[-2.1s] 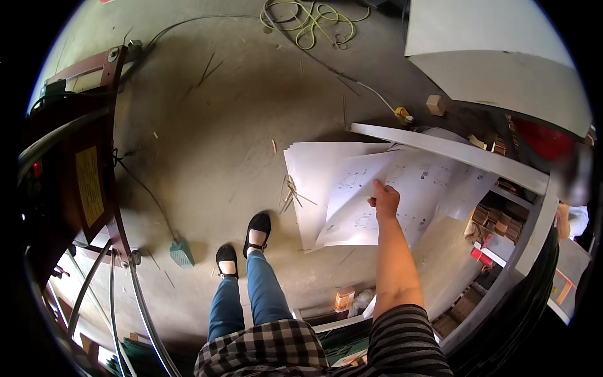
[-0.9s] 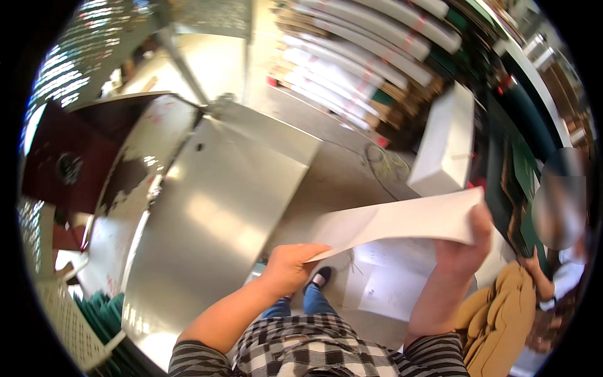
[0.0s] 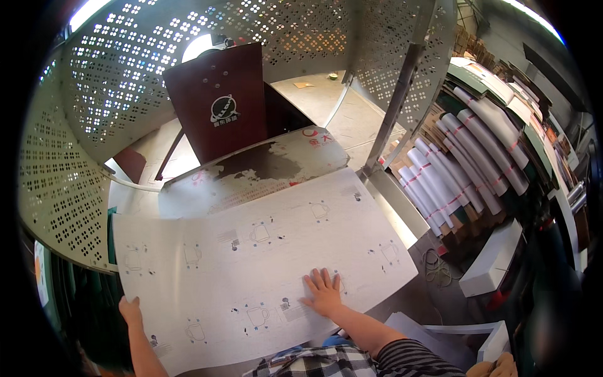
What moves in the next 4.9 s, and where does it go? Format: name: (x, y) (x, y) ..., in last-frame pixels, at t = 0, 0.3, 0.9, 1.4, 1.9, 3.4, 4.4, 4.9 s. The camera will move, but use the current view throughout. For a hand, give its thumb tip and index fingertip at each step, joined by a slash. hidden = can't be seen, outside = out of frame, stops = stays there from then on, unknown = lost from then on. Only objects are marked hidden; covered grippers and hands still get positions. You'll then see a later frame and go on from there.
large white printed paper sheet: (259, 269) (256, 259) (281, 244) (334, 228) hidden hidden hidden hidden
stack of flat green pear cartons: (537, 325) (537, 325) (537, 325) (537, 325) (537, 325) (529, 320) (532, 316) (515, 325)
left hand: (136, 300)/(131, 294) (167, 302)/(150, 286) (222, 313)/(207, 295) (277, 267)/(271, 245) (452, 271)/(465, 258) (522, 287)/(519, 277) (520, 284)/(514, 275) (531, 259)/(524, 253)

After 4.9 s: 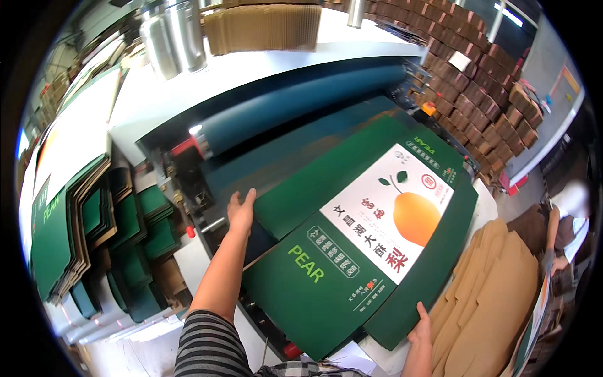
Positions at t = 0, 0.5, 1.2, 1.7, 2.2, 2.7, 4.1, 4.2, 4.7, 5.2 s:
stack of flat green pear cartons: (363, 231) (383, 222) (385, 216) (369, 228) (363, 229) (361, 228) (339, 185) (321, 180) (295, 275) outside
left hand: (252, 194)/(238, 197) (261, 195)/(256, 197) (301, 179)/(282, 172) (265, 189)/(256, 188) (307, 168)/(288, 161) (304, 176)/(285, 169) (285, 144)/(205, 123) (252, 234)/(167, 200) outside outside
right hand: (420, 304)/(411, 301) (413, 303)/(404, 302) (418, 285)/(412, 295) (388, 305)/(386, 307) (436, 251)/(425, 257) (430, 269)/(421, 271) (427, 232)/(411, 222) (422, 201)/(405, 191) (400, 142)/(375, 133) (272, 322)/(264, 324)

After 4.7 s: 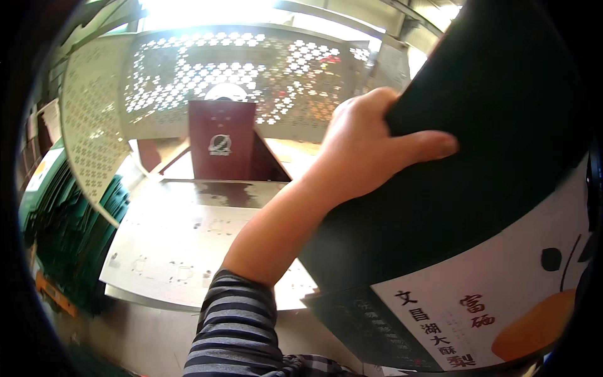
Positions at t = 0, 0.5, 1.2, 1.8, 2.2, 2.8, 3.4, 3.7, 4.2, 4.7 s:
large white printed paper sheet: (203, 254) (203, 254) (203, 254) (203, 254) (203, 254) (203, 254) (249, 193) (247, 172) (260, 207) (246, 219)
stack of flat green pear cartons: (481, 264) (309, 189) (219, 269) (219, 278) (221, 277) (217, 275) (219, 275) (249, 271) (272, 269) (275, 269)
left hand: (436, 147)/(405, 122) (145, 217)/(142, 209) (148, 265)/(147, 267) (154, 268)/(153, 272) (156, 265)/(153, 270) (152, 263)/(149, 268) (153, 263)/(149, 270) (181, 269)/(174, 277) (215, 270)/(205, 280) (165, 277)/(147, 276)

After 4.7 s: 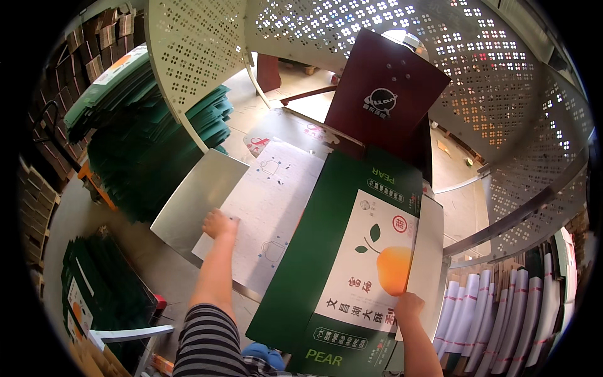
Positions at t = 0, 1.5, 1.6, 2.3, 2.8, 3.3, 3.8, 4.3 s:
stack of flat green pear cartons: (363, 264) (355, 259) (356, 261) (368, 268) (355, 260) (352, 257) (356, 261) (359, 263)
left hand: (239, 221)/(217, 210) (324, 270)/(320, 267) (325, 271)/(320, 267) (337, 277)/(332, 273) (329, 272)/(324, 267) (326, 278)/(318, 272) (329, 279)/(323, 275) (331, 280)/(326, 275)
right hand: (402, 302)/(402, 303) (388, 296)/(391, 287) (387, 297)/(392, 286) (394, 300)/(398, 293) (386, 294)/(388, 290) (380, 294)/(385, 286) (381, 296)/(385, 291) (380, 295)/(386, 293)

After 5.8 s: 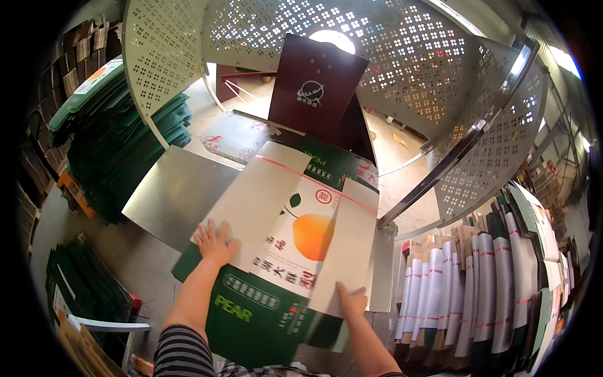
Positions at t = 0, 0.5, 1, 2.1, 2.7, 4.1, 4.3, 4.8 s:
large white printed paper sheet: (347, 245) (247, 180) (247, 185) (233, 226) (233, 225) (257, 219) (257, 220) (253, 213)
stack of flat green pear cartons: (300, 236) (235, 228) (231, 237) (283, 223) (282, 226) (307, 223) (308, 224) (302, 222)
left hand: (237, 245)/(224, 225) (151, 250)/(137, 234) (191, 310)/(195, 307) (223, 206)/(209, 196) (222, 235)/(201, 217) (251, 223)/(230, 199) (251, 224)/(233, 202) (255, 251)/(247, 232)
right hand: (337, 288)/(359, 291) (290, 292)/(296, 280) (358, 239)/(370, 241) (330, 341)/(334, 341) (369, 302)/(379, 298) (362, 309)/(378, 303) (361, 308)/(376, 304) (349, 297)/(372, 291)

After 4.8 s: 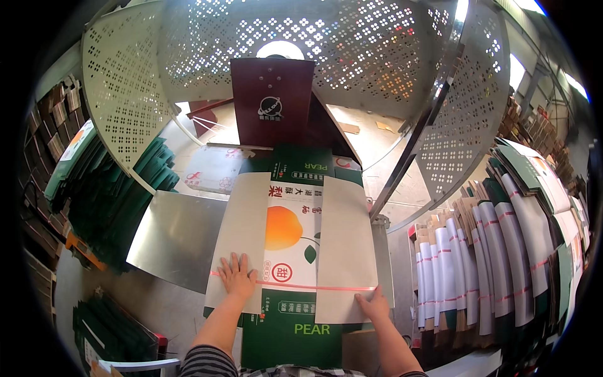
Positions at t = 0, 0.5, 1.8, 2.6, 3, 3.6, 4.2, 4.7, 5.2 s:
large white printed paper sheet: (243, 238) (242, 237) (246, 238) (251, 243) (243, 247) (245, 224) (237, 229) (208, 230) (116, 258)
stack of flat green pear cartons: (292, 236) (292, 234) (297, 234) (296, 238) (293, 246) (288, 238) (281, 243) (263, 230) (170, 226)
right hand: (356, 297)/(379, 287) (348, 292)/(364, 276) (352, 293)/(367, 277) (323, 245)/(330, 229) (315, 236)/(323, 217) (371, 276)/(378, 277) (358, 276)/(358, 287) (367, 254)/(370, 259) (327, 211)/(332, 208)

